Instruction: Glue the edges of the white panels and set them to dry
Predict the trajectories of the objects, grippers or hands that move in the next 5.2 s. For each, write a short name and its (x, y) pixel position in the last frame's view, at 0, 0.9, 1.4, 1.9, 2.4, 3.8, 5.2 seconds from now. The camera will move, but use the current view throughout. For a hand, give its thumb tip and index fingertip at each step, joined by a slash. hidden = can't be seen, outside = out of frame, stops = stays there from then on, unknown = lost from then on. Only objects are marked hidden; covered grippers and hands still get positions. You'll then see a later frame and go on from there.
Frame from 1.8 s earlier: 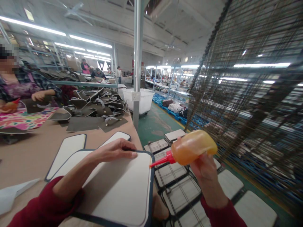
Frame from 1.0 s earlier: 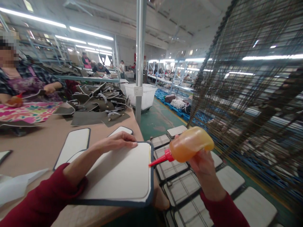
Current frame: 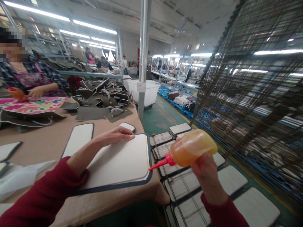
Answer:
glue squeeze bottle with red nozzle: (192, 148) (192, 148) (193, 147) (189, 138) (187, 130) (179, 137) (179, 150)
long white panel with dark trim: (116, 164) (113, 165) (119, 163) (127, 161) (127, 161) (120, 168) (122, 162)
left hand: (136, 137)/(132, 142) (131, 136)/(130, 138) (130, 133)/(128, 137) (130, 133)/(131, 137) (130, 135)/(129, 139) (126, 132)/(125, 135) (122, 125)/(125, 122)
right hand: (203, 152)/(194, 135) (201, 151)/(201, 137) (199, 151)/(204, 139) (194, 140)/(198, 132) (192, 131)/(194, 126) (185, 139)/(185, 126) (188, 155)/(184, 136)

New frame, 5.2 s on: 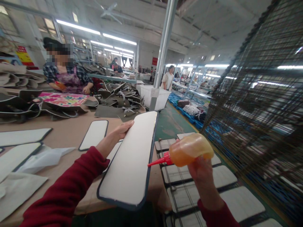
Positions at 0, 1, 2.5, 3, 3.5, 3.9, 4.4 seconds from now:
glue squeeze bottle with red nozzle: (189, 150) (187, 153) (191, 168) (186, 168) (184, 167) (206, 134) (208, 123)
long white panel with dark trim: (133, 158) (130, 149) hidden (136, 139) (138, 138) (137, 152) (138, 150)
left hand: (136, 124)/(139, 122) (127, 123)/(130, 123) unknown
right hand: (199, 155)/(195, 139) (195, 157)/(192, 142) (195, 172)/(203, 163) (191, 173)/(201, 162) (194, 168)/(190, 156) (216, 136)/(214, 129) (215, 125)/(219, 117)

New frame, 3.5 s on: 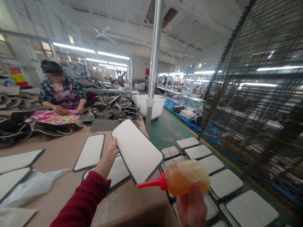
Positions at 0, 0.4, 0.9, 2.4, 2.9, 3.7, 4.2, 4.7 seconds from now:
glue squeeze bottle with red nozzle: (185, 178) (202, 142) (202, 130) (176, 158) (182, 132) (174, 133) (183, 148) (151, 158)
long white panel with dark trim: (136, 151) (136, 166) (137, 165) hidden hidden (126, 171) (123, 149) (135, 145)
left hand: (120, 135)/(122, 134) (130, 133)/(127, 138) (138, 134)/(133, 138) unknown
right hand: (195, 178)/(190, 165) (211, 143)/(208, 136) (208, 132)/(211, 124) (186, 154)/(181, 140) (186, 132)/(189, 123) (178, 133)/(180, 127) (190, 146)/(182, 143) (159, 154)/(153, 151)

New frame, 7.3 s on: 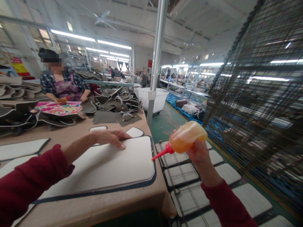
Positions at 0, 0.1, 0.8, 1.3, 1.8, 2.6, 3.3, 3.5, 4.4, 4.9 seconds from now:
glue squeeze bottle with red nozzle: (187, 137) (187, 138) (189, 142) (191, 146) (191, 145) (186, 145) (186, 146) (185, 148) (183, 151) (181, 153)
long white panel with dark trim: (107, 168) (106, 169) (104, 170) (111, 173) (120, 171) (123, 172) (122, 175) (122, 176) (127, 170) (128, 164)
left hand: (126, 151)/(134, 148) (126, 151)/(134, 148) (123, 148)/(129, 148) (124, 149)/(130, 148) (129, 149)/(132, 149) (130, 150)/(132, 149) (131, 149)/(132, 149) (131, 148)/(131, 148) (132, 137)/(131, 139) (132, 132)/(131, 135)
right hand: (196, 138)/(189, 125) (196, 139)/(189, 126) (197, 144)/(192, 131) (197, 148)/(198, 137) (195, 147)/(200, 137) (190, 147)/(194, 137) (190, 147)/(193, 138) (191, 149)/(192, 140) (189, 153)/(188, 140) (187, 154)/(187, 141)

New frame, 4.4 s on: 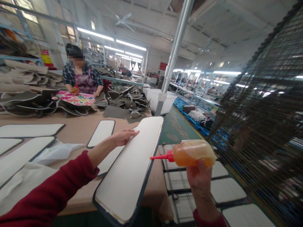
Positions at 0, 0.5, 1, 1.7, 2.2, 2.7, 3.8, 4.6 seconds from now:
glue squeeze bottle with red nozzle: (193, 154) (191, 156) (188, 157) (188, 159) (190, 163) (201, 142) (175, 159) (231, 164)
long white panel with dark trim: (134, 164) (135, 158) (135, 151) (134, 145) (134, 143) (136, 147) (149, 144) (176, 161)
left hand: (142, 134)/(140, 136) (142, 129)/(141, 131) (141, 127)/(140, 127) (135, 125)/(136, 125) (129, 125)/(130, 125) (135, 125)/(134, 125) (153, 127)/(152, 123) (184, 141)/(184, 139)
right hand: (199, 156)/(198, 144) (197, 157)/(197, 145) (194, 160)/(195, 146) (193, 162)/(194, 149) (193, 165)/(197, 156) (213, 142)/(206, 136) (180, 161)/(187, 151) (235, 170)/(248, 171)

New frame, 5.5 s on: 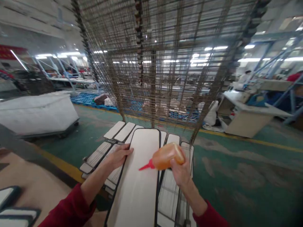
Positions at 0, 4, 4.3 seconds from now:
glue squeeze bottle with red nozzle: (167, 156) hidden (103, 177)
left hand: (137, 153)/(136, 148) outside outside

